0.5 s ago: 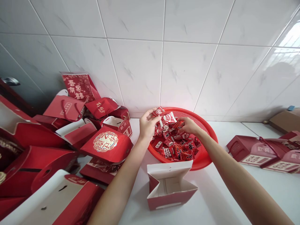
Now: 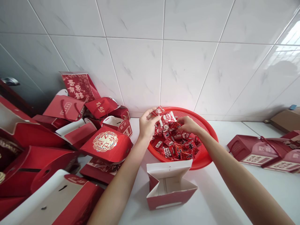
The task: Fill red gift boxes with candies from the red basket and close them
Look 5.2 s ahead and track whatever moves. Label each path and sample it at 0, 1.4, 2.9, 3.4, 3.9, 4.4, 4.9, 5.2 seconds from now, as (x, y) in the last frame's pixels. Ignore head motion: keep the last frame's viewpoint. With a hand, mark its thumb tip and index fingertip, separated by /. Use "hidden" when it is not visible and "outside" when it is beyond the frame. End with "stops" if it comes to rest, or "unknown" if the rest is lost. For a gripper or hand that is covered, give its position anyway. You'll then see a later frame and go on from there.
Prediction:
bunch of red wrapped candies: (163, 116) (160, 115) (167, 114) (169, 116) (170, 119) stops
left hand: (162, 116)/(156, 108) (158, 114)/(151, 108) (165, 116)/(159, 108) (166, 118)/(162, 109) (166, 115)/(164, 110) (169, 117)/(165, 113) (170, 120)/(166, 113) (172, 118)/(167, 114)
right hand: (177, 131)/(177, 127) (176, 116)/(178, 114) (180, 118)/(179, 117) (180, 119)/(178, 116) (181, 119)/(180, 117) (183, 118)/(181, 115) stops

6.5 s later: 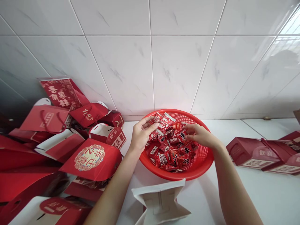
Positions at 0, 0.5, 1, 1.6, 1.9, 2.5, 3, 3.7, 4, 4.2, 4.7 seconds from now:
bunch of red wrapped candies: (163, 122) (162, 122) (159, 120) (164, 124) (164, 126) (157, 123) (156, 123) (159, 124) (159, 124) (160, 125) (163, 124)
small red wrapped candy: hidden hidden hidden hidden hidden hidden (172, 145) (177, 128) (178, 129) (178, 130) (184, 131)
left hand: (161, 124)/(156, 117) (161, 124)/(156, 118) (157, 121)/(152, 116) (161, 123)/(157, 117) (161, 123)/(157, 117) (154, 118)/(148, 114) (155, 118)/(148, 115) (156, 119)/(150, 115) (156, 119)/(150, 115) (157, 120)/(152, 115) (157, 121)/(153, 114)
right hand: (185, 138)/(180, 134) (187, 140)/(179, 137) (184, 131)/(179, 129) (172, 126)/(168, 124) (173, 124)/(165, 123) (172, 136)/(167, 136) (173, 148)/(171, 149) (176, 130)/(179, 131) (177, 131)/(179, 133) (174, 135)/(178, 135) (180, 131)/(181, 134)

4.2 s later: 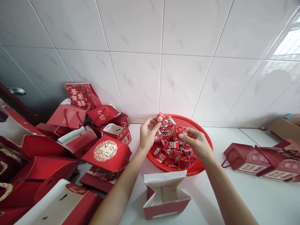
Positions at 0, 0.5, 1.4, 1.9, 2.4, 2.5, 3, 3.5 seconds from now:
bunch of red wrapped candies: (166, 126) (168, 126) (174, 131) (174, 130) (172, 130) (170, 130) (163, 175) outside
small red wrapped candy: (181, 131) (187, 132) (186, 133) (187, 134) (193, 136) (189, 141) (196, 179) (173, 183)
left hand: (164, 122)/(159, 118) (164, 122)/(160, 117) (170, 127)/(168, 120) (173, 129)/(172, 122) (168, 127)/(166, 118) (167, 127)/(164, 117) (156, 154)/(156, 136) outside
right hand: (178, 135)/(181, 136) (183, 132)/(183, 134) (182, 136)/(182, 135) (183, 135)/(183, 134) (189, 139)/(189, 136) (185, 144)/(185, 139) (190, 182)/(186, 178) (180, 185)/(176, 198)

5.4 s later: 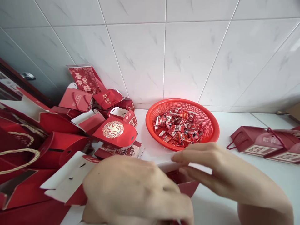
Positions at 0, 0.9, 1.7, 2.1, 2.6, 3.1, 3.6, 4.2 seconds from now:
red gift box with window: (183, 181) (183, 181) (173, 174) (171, 174) (177, 172) (170, 169) (168, 139) (181, 122)
bunch of red wrapped candies: hidden (194, 137) (178, 172) (171, 171) (171, 171) (171, 171) (175, 163) (179, 149)
left hand: (165, 219)/outside (180, 154)/(172, 142) (178, 152)/(171, 162) (174, 151)/(166, 163) (173, 142)/(161, 151) (173, 131)/(164, 139) (155, 97)/(153, 107) (168, 106)/(164, 88)
right hand: (181, 165)/(176, 171) (198, 142)/(194, 129) (188, 168)/(186, 178) (190, 167)/(193, 182) (196, 165)/(189, 169) (187, 158)/(182, 153) (180, 137)/(175, 112) (196, 113)/(192, 103)

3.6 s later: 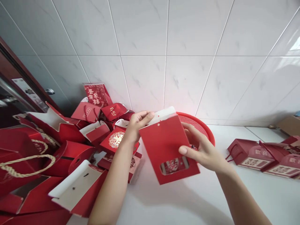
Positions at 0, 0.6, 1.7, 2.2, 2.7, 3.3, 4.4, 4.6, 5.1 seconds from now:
red gift box with window: (169, 147) (178, 133) (185, 151) (201, 198) outside (251, 164) (267, 172) stops
bunch of red wrapped candies: (174, 165) (177, 152) (183, 166) (193, 193) (204, 222) hidden hidden hidden hidden
left hand: (159, 113)/(156, 120) (169, 120)/(165, 106) (175, 130)/(173, 119) (185, 147)/(182, 134) (196, 166)/(195, 157) (181, 152)/(181, 152) (142, 141)/(145, 139) (143, 158)/(147, 155) (128, 158)/(134, 142)
right hand: (178, 145)/(175, 124) (191, 126)/(188, 118) (197, 125)/(194, 113) (202, 139)/(196, 136) (216, 174)/(204, 166) (243, 138)/(240, 138) unknown

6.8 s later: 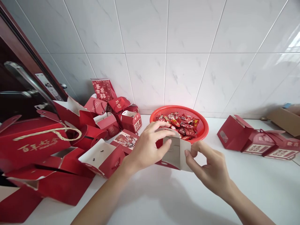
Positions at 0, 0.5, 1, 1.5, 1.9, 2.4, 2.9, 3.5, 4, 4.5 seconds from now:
red gift box with round gold emblem: (172, 152) (170, 160) (167, 163) stops
red candy packet with gold print: hidden hidden hidden hidden (176, 123) (175, 117) (168, 117) (171, 114) (169, 112) (165, 109)
left hand: (169, 139)/(178, 138) (151, 160)/(168, 141) (152, 166)/(163, 141) (158, 159)/(163, 142) (163, 150)/(158, 145) (170, 118)/(167, 125) (172, 122)/(171, 118) (170, 119)/(167, 122) (163, 112)/(162, 115) (162, 108)/(161, 110)
right hand: (189, 150)/(195, 162) (187, 150)/(187, 153) (185, 156)/(181, 156) (186, 137)/(184, 139) (177, 127)/(175, 124) (181, 114)/(178, 115) (177, 116)/(175, 111) (178, 112)/(183, 114) (176, 116)/(178, 117) (179, 114)/(179, 114)

